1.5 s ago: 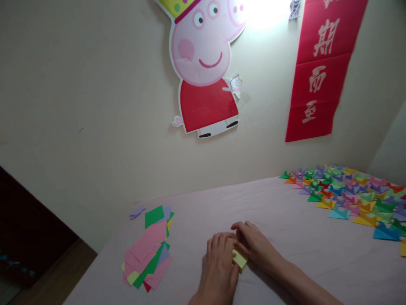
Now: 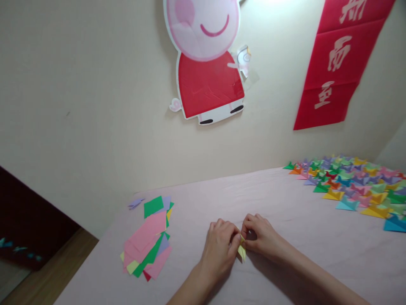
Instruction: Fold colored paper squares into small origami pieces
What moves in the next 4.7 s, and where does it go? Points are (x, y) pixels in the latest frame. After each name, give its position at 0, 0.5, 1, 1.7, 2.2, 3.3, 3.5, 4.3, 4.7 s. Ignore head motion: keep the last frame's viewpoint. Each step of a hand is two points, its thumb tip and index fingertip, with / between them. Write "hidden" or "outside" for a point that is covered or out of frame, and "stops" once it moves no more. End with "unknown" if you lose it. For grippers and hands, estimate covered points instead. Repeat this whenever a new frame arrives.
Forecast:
pale yellow origami paper: (242, 250) (242, 250) (240, 246) (239, 225) (240, 235) (241, 234) (241, 238) stops
left hand: (239, 235)/(242, 240) (239, 235)/(241, 241) (239, 234)/(242, 237) (245, 229)/(242, 222) (249, 238)/(249, 230) (241, 262)/(239, 237) (254, 265)/(242, 237) (255, 268)/(244, 239) (259, 276)/(247, 242)
right hand: (244, 240)/(243, 241) (241, 239)/(243, 240) (237, 233)/(246, 242) (244, 222)/(250, 231) (243, 231)/(238, 234) (241, 231)/(235, 231) (243, 226)/(238, 227) (248, 225)/(241, 228) (246, 229)/(241, 216)

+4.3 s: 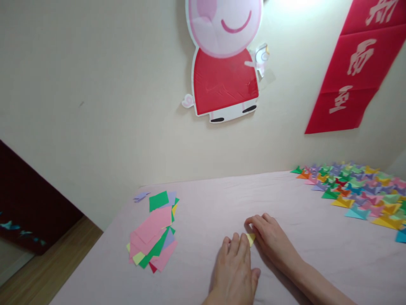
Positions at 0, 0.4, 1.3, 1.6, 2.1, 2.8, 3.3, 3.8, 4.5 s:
pale yellow origami paper: (250, 239) (248, 239) (245, 241) (247, 240) (248, 239) (244, 238) (246, 240) (247, 235) (243, 221)
left hand: (260, 268)/(249, 239) (264, 276)/(253, 242) (249, 285)/(236, 247) (261, 281)/(243, 238) (252, 266)/(249, 244) (247, 242)/(246, 238) (245, 237)/(245, 239) (241, 232)/(242, 237) (239, 227)/(243, 229)
right hand: (254, 226)/(247, 228) (252, 229)/(247, 216) (253, 229)/(242, 216) (252, 229)/(242, 215) (257, 224)/(245, 217) (259, 238)/(253, 241) (246, 234)/(252, 241) (252, 226)/(256, 235) (249, 223)/(246, 230)

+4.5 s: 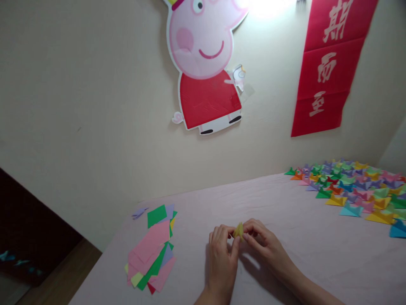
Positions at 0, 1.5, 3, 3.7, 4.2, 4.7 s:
pale yellow origami paper: (239, 230) (241, 240) (241, 241) (244, 236) (243, 240) (244, 244)
right hand: (243, 232)/(242, 239) (242, 235)/(245, 240) (239, 238)/(243, 247) (239, 233)/(249, 245) (240, 235)/(247, 244) (243, 230)/(246, 240)

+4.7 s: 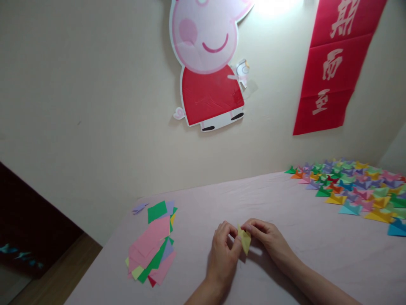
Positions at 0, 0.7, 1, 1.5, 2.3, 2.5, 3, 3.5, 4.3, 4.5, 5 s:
pale yellow origami paper: (244, 240) (249, 241) (247, 238) (247, 239) (246, 237) (246, 234) (246, 231) (246, 235) (245, 235) (247, 231) (248, 229)
right hand: (243, 226)/(246, 236) (251, 216)/(245, 229) (240, 232)/(245, 236) (242, 230)/(242, 232) (240, 231)/(244, 237) (241, 230)/(244, 237) (241, 230)/(246, 239) (243, 233)/(241, 236) (244, 234)/(241, 238) (245, 231)/(244, 237) (243, 230)/(243, 236)

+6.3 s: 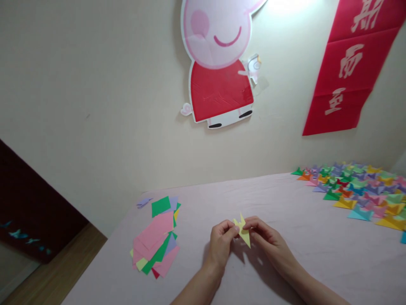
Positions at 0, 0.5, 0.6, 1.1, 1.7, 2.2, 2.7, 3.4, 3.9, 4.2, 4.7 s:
left hand: (239, 226)/(237, 236) (245, 230)/(241, 240) (247, 231)/(241, 240) (245, 229)/(244, 232) (245, 230)/(235, 230) (250, 237)/(246, 232) (251, 242)/(246, 252) (252, 242)/(249, 252) (250, 237)/(244, 245) (248, 235)/(243, 244) (243, 233)/(245, 241)
right hand: (249, 231)/(245, 232) (247, 228)/(252, 231) (246, 228)/(253, 230) (247, 227)/(249, 233) (245, 228)/(251, 225) (245, 231)/(250, 239) (247, 225)/(253, 243) (249, 222)/(249, 238) (250, 221)/(253, 234) (252, 222)/(253, 229) (246, 231)/(248, 235)

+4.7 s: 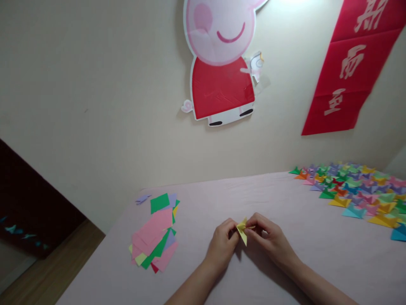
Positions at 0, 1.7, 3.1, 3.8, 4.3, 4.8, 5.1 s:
pale yellow origami paper: (242, 230) (372, 224) stops
pink paper square: (149, 233) (149, 233) (157, 235) (219, 231) (246, 245) (245, 248) (242, 247)
left hand: (241, 230)/(243, 237) (244, 233)/(249, 234) (157, 235)/(160, 243) (211, 228)/(209, 226) (250, 266)/(259, 263) (241, 272)/(245, 255) (242, 283)/(243, 251)
right hand: (245, 227)/(246, 231) (376, 204)/(382, 199) (275, 235)/(268, 226) (276, 233)/(268, 225) (264, 257)/(260, 259) (253, 249)/(258, 260) (252, 242)/(259, 255)

